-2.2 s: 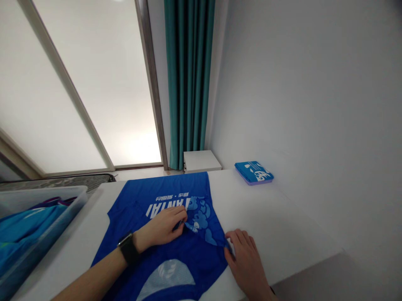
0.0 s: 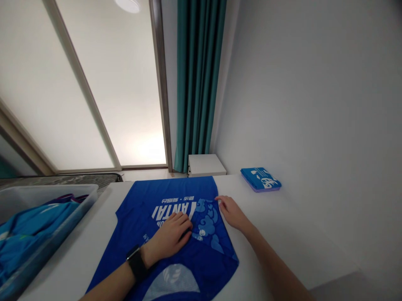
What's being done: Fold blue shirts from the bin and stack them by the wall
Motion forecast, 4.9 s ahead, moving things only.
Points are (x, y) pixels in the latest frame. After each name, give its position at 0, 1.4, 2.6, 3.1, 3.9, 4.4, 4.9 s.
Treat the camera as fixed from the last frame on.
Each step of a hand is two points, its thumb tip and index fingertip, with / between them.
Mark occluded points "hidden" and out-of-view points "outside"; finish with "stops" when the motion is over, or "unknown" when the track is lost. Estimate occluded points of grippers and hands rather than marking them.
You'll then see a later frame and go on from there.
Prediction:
left hand: (189, 231)/(192, 232) (191, 239)/(201, 228) (147, 235)/(152, 214) stops
right hand: (221, 204)/(215, 202) (208, 211)/(208, 197) (206, 231)/(207, 211) (211, 206)/(210, 200) (210, 196)/(211, 200) (210, 197)/(211, 200) (224, 193)/(221, 192)

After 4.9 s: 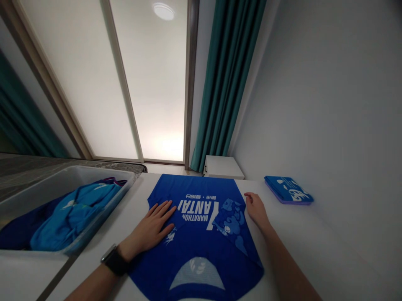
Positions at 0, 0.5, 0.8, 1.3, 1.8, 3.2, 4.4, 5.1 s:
left hand: (172, 225)/(178, 207) (235, 237)/(238, 218) (246, 224)/(242, 208) (244, 225)/(242, 210) (247, 227)/(242, 210) (168, 230)/(173, 210) (164, 242)/(168, 217) (156, 205)/(159, 195)
right hand: (247, 198)/(242, 196) (244, 203)/(244, 205) (243, 204)/(244, 206) (245, 223)/(238, 210) (255, 262)/(248, 236) (216, 234)/(220, 213) (220, 250)/(221, 225) (225, 217)/(227, 203)

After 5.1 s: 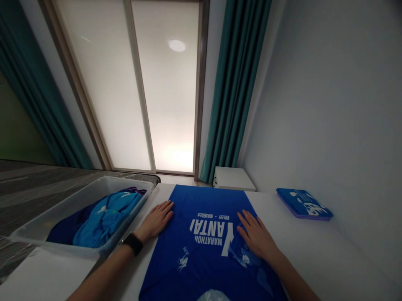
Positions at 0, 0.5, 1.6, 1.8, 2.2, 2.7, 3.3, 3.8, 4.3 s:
blue marathon T-shirt: (209, 239) (208, 240) (210, 221) (211, 220) (210, 219) (212, 222) (210, 220) (210, 218) (210, 222)
left hand: (172, 213)/(173, 203) (170, 217)/(172, 206) (177, 184)/(175, 186) (178, 184)/(177, 186) (181, 188)/(180, 189) (177, 200)/(180, 202) (177, 201)/(175, 200) (174, 194)/(177, 200) (179, 199)/(178, 203)
right hand: (237, 227)/(238, 214) (238, 231)/(239, 217) (210, 214)/(205, 209) (204, 214)/(200, 209) (205, 215)/(201, 210) (206, 214)/(201, 209) (183, 195)/(177, 197) (182, 198)/(179, 200) (194, 208)/(188, 209)

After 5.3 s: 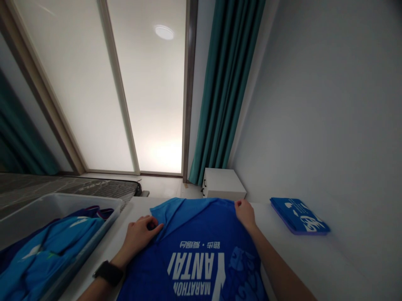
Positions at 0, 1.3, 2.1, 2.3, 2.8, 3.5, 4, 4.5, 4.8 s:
blue marathon T-shirt: (196, 252) (196, 255) (197, 257) (196, 256) (196, 258) (195, 261) stops
left hand: (161, 224)/(157, 228) (157, 226)/(155, 230) (158, 207)/(157, 206) (159, 209)/(158, 207) (154, 211)/(156, 209) (165, 221)/(166, 219) stops
right hand: (237, 202)/(235, 206) (235, 214)/(236, 219) (238, 227)/(241, 233) (238, 227)/(241, 232) (238, 227)/(241, 233) (240, 225)/(241, 230) (233, 211)/(235, 213) (235, 218)/(230, 211) (237, 224)/(232, 224)

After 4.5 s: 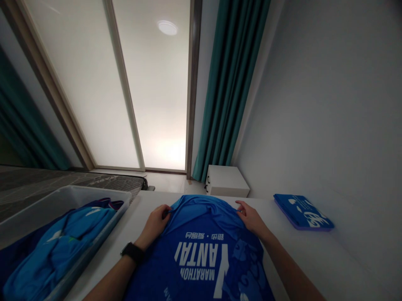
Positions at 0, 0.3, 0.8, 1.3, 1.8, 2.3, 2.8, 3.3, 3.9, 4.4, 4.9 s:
blue marathon T-shirt: (200, 250) (200, 250) (201, 247) (202, 233) (201, 244) stops
left hand: (170, 213)/(172, 213) (170, 213)/(172, 213) (163, 193)/(162, 193) (164, 171)/(162, 171) (157, 186)/(159, 190) (156, 211)/(155, 209) (154, 209)/(156, 209) (154, 220)/(155, 220) stops
right hand: (239, 212)/(234, 205) (240, 217)/(236, 218) (246, 198)/(244, 196) (248, 181)/(247, 181) (249, 200)/(248, 201) (247, 219)/(251, 226) (249, 220)/(246, 219) (249, 225)/(246, 226) (243, 225)/(241, 226) (237, 223)/(229, 225) (237, 221)/(234, 223)

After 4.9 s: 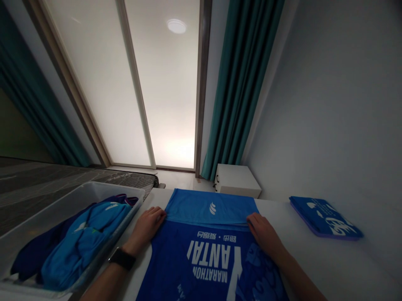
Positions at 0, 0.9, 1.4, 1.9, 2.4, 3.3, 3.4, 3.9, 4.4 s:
blue marathon T-shirt: (212, 247) (212, 248) (212, 247) (213, 242) (215, 235) (213, 237) stops
left hand: (165, 215)/(166, 219) (163, 217)/(163, 221) (163, 211)/(164, 214) (168, 194)/(169, 195) (177, 189)/(176, 192) stops
right hand: (250, 223)/(247, 224) (267, 231)/(263, 232) (270, 227)/(265, 225) (259, 206)/(257, 206) (256, 202)/(254, 203) (254, 200)/(255, 207) (254, 201)/(256, 208) (253, 201)/(257, 209) (261, 218)/(264, 226)

